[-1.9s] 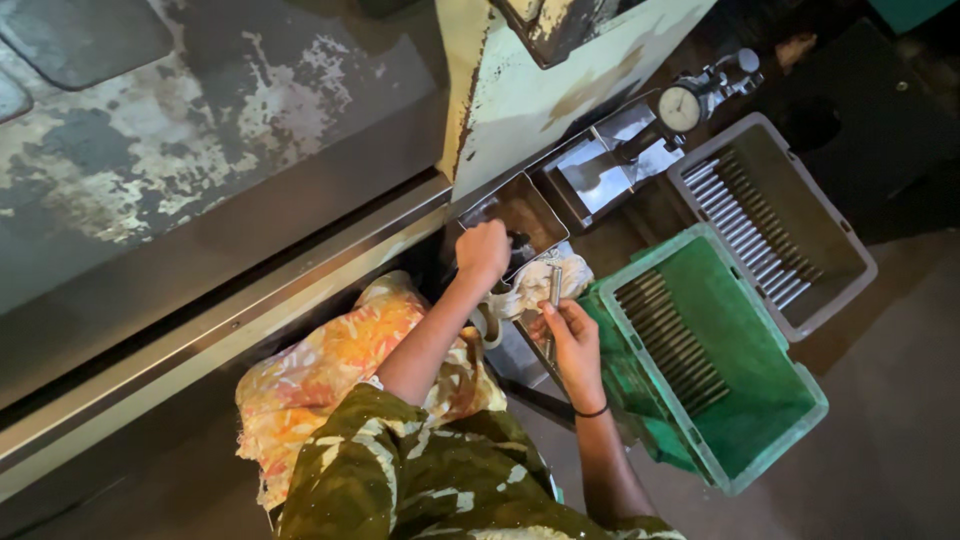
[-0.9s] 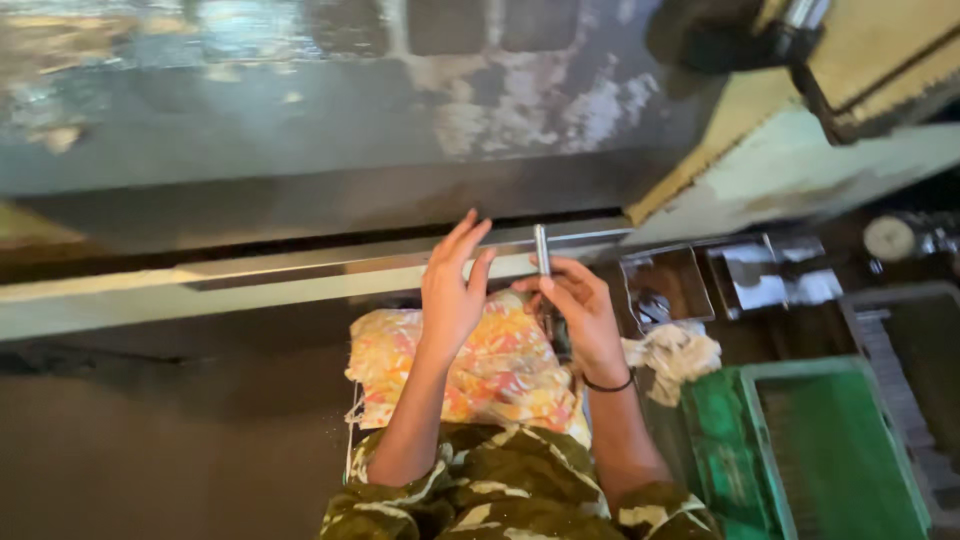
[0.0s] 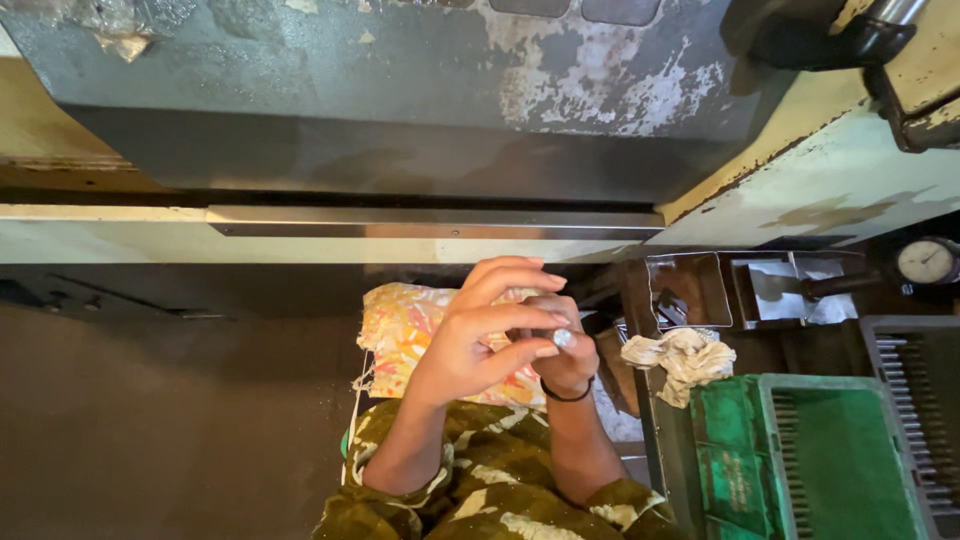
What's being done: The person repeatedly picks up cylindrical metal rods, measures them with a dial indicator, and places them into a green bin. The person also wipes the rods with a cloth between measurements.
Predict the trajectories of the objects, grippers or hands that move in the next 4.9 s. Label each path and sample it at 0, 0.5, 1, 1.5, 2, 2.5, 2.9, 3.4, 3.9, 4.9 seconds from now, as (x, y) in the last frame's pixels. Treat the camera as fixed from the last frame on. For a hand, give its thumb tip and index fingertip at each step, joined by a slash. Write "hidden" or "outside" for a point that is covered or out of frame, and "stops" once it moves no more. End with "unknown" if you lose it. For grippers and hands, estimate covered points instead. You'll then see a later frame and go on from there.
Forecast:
machined steel rod: (564, 341) (531, 290) (520, 288) (512, 268) (519, 292) (518, 290) (521, 285) (550, 284) (724, 389) (730, 464)
left hand: (549, 349)/(554, 320) (523, 289)/(525, 274) (512, 278)/(515, 263) (498, 262)/(506, 249) (503, 272)/(515, 262) (502, 269)/(516, 263) (504, 266)/(519, 264) (540, 267)/(548, 268) (671, 333)/(671, 325) (712, 420)/(721, 406)
right hand: (566, 339)/(527, 312) (548, 288)/(512, 279) (530, 282)/(511, 275) (518, 289)/(519, 276) (534, 282)/(505, 299) (531, 284)/(503, 295) (525, 293)/(515, 285) (542, 297)/(549, 283) (722, 396)/(724, 377) (734, 459)/(747, 462)

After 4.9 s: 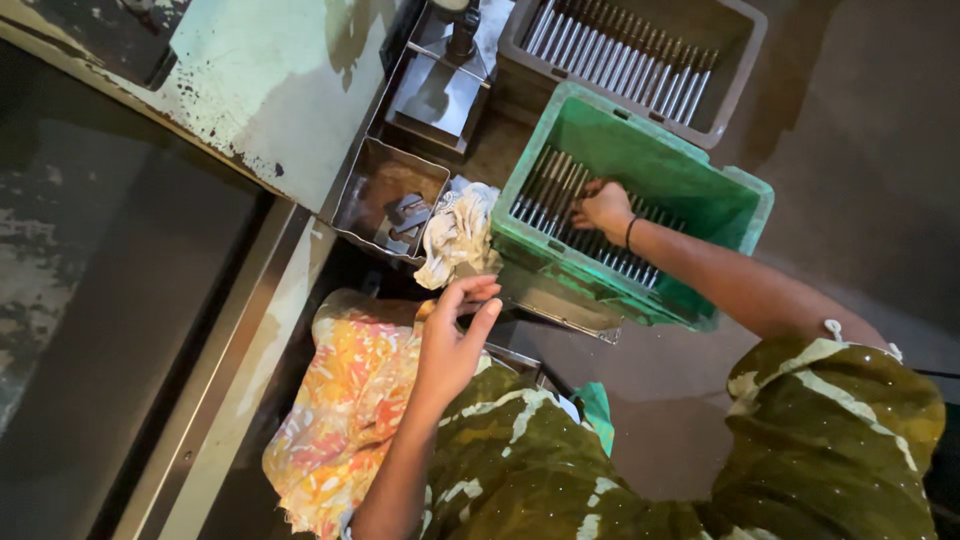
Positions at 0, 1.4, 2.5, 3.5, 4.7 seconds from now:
orange floral cloth: (353, 408) (353, 408) (353, 408) (353, 408) (350, 442)
left hand: (496, 305)/(490, 280) (490, 308)/(491, 285) (491, 306)/(492, 287) (265, 502)/(252, 489) outside
right hand: (576, 203)/(584, 189) (624, 238)/(627, 219) (644, 232)/(643, 223) (323, 438)/(296, 422) (376, 493)/(366, 483)

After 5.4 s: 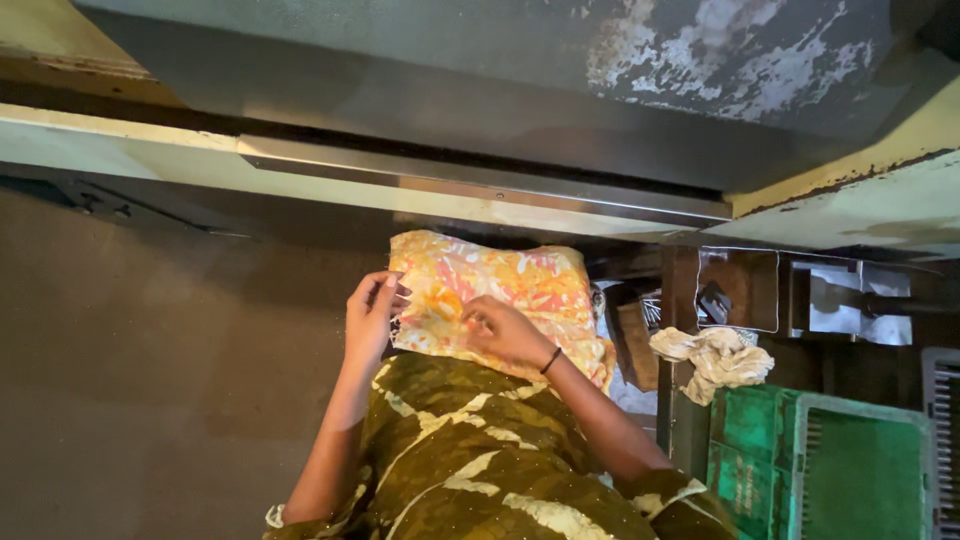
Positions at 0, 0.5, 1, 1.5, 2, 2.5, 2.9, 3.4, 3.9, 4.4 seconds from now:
orange floral cloth: (492, 297) (492, 300) (515, 304) (516, 303) (521, 307) (518, 307) (537, 311) (541, 313) (540, 311) (546, 316)
left hand: (392, 280)/(400, 278) (440, 328)/(453, 321) (490, 289)/(506, 275) (507, 307)/(517, 298) (505, 300)/(514, 292) (515, 312)/(532, 322) (517, 310)/(516, 287) (516, 313)/(523, 317) (515, 310)/(519, 294) (500, 303)/(523, 297)
right hand: (468, 340)/(470, 325) (476, 319)/(473, 320) (474, 312)/(480, 275) (492, 323)/(486, 304) (513, 299)/(508, 287) (530, 304)/(509, 291) (533, 293)/(521, 280) (501, 330)/(524, 292) (542, 294)/(523, 306) (498, 314)/(513, 284)

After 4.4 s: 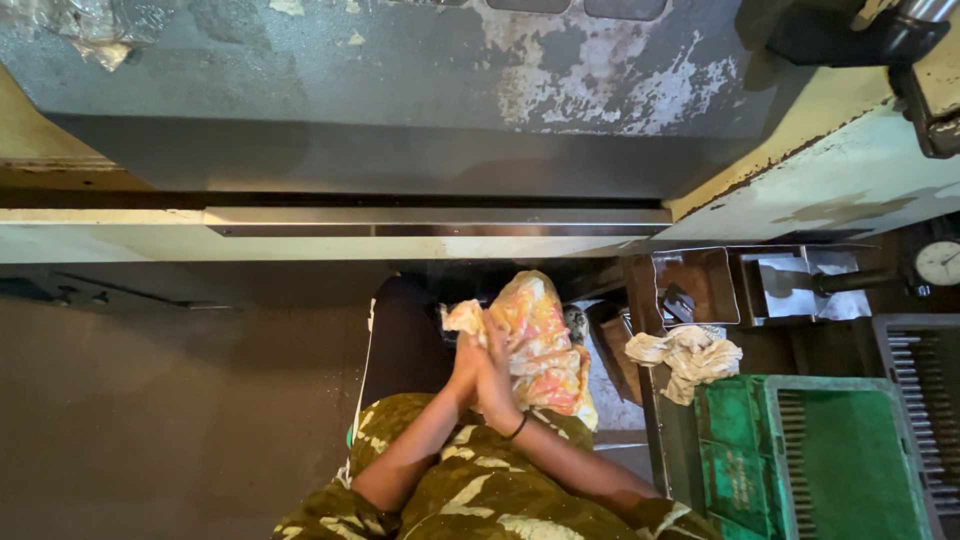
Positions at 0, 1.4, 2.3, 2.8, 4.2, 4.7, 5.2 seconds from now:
orange floral cloth: (525, 336) (522, 346) (467, 338) (453, 357) (504, 359) stops
left hand: (478, 330)/(500, 321) (527, 367)/(529, 345) (387, 297)/(440, 290) (343, 357)/(325, 340) (752, 429)/(755, 412) (760, 436)/(762, 419) (715, 407)/(726, 385)
right hand: (474, 341)/(485, 310) (530, 329)/(514, 322) (506, 370)/(512, 323) (512, 391)/(500, 375) (900, 373)/(897, 355) (882, 368)/(876, 359) outside

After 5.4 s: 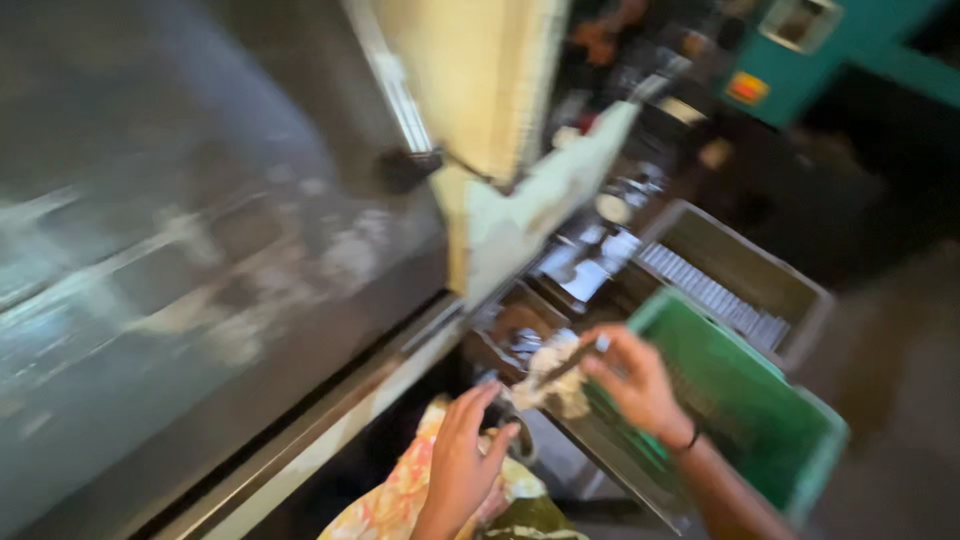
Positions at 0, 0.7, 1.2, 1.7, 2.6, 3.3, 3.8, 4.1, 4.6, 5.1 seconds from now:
dark steel rod: (570, 363) (374, 457) (433, 418) (417, 419) (405, 429) (423, 401) (453, 367) (469, 374) (496, 363) (515, 361)
left hand: (513, 429)/(495, 389) (345, 513)/(342, 497) (394, 452)/(391, 435) (382, 462)/(372, 445) (373, 469)/(364, 449) (380, 443)/(377, 426) (407, 405)/(400, 389) (396, 376)/(407, 371) (443, 392)/(444, 371) (473, 368)/(474, 353)
right hand: (584, 362)/(584, 340) (397, 424)/(388, 420) (449, 401)/(425, 408) (432, 399)/(412, 410) (422, 405)/(402, 415) (444, 380)/(423, 387) (478, 348)/(453, 355) (475, 379)/(456, 369) (514, 346)/(488, 350) (536, 354)/(513, 346)

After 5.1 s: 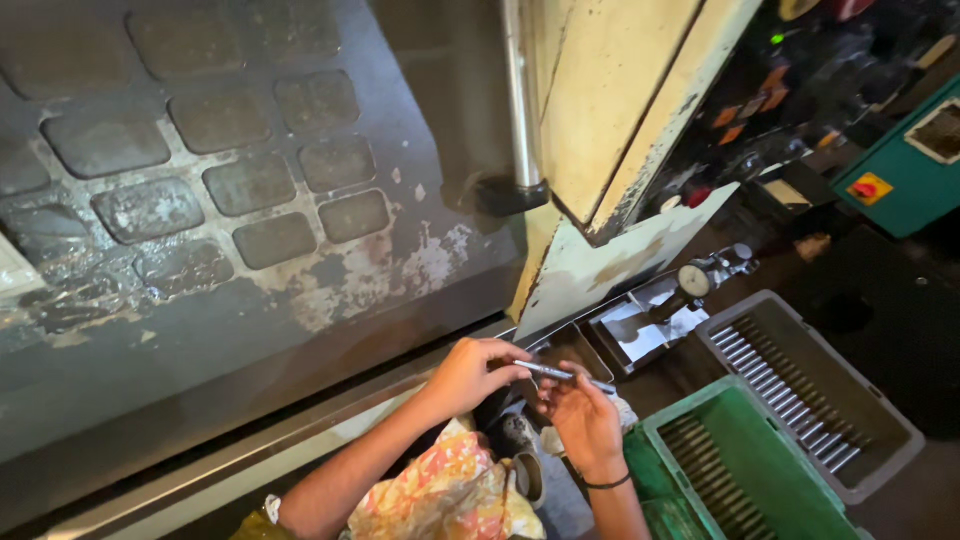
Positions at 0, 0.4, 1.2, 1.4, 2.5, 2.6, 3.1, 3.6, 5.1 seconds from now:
dark steel rod: (564, 376) (583, 344) (522, 285) (439, 300) (200, 270) (196, 267) (195, 244) (169, 260) (152, 263)
gray sliding machine door: (195, 218) (195, 218) (73, 328) outside outside outside outside outside outside
machined steel rod: hidden hidden hidden hidden (169, 256) (169, 256) (207, 254) (186, 270) (212, 294)
left hand: (525, 372)/(527, 360) (540, 248)/(506, 198) (475, 187)/(448, 175) (351, 228)/(321, 207) outside outside outside outside outside
right hand: (584, 376)/(563, 365) (600, 351)/(581, 334) (544, 285)/(520, 270) (460, 295)/(434, 286) (175, 251)/(178, 264) (172, 248)/(171, 263) (218, 219)/(197, 235) (189, 226)/(156, 245) (178, 272)/(172, 256)

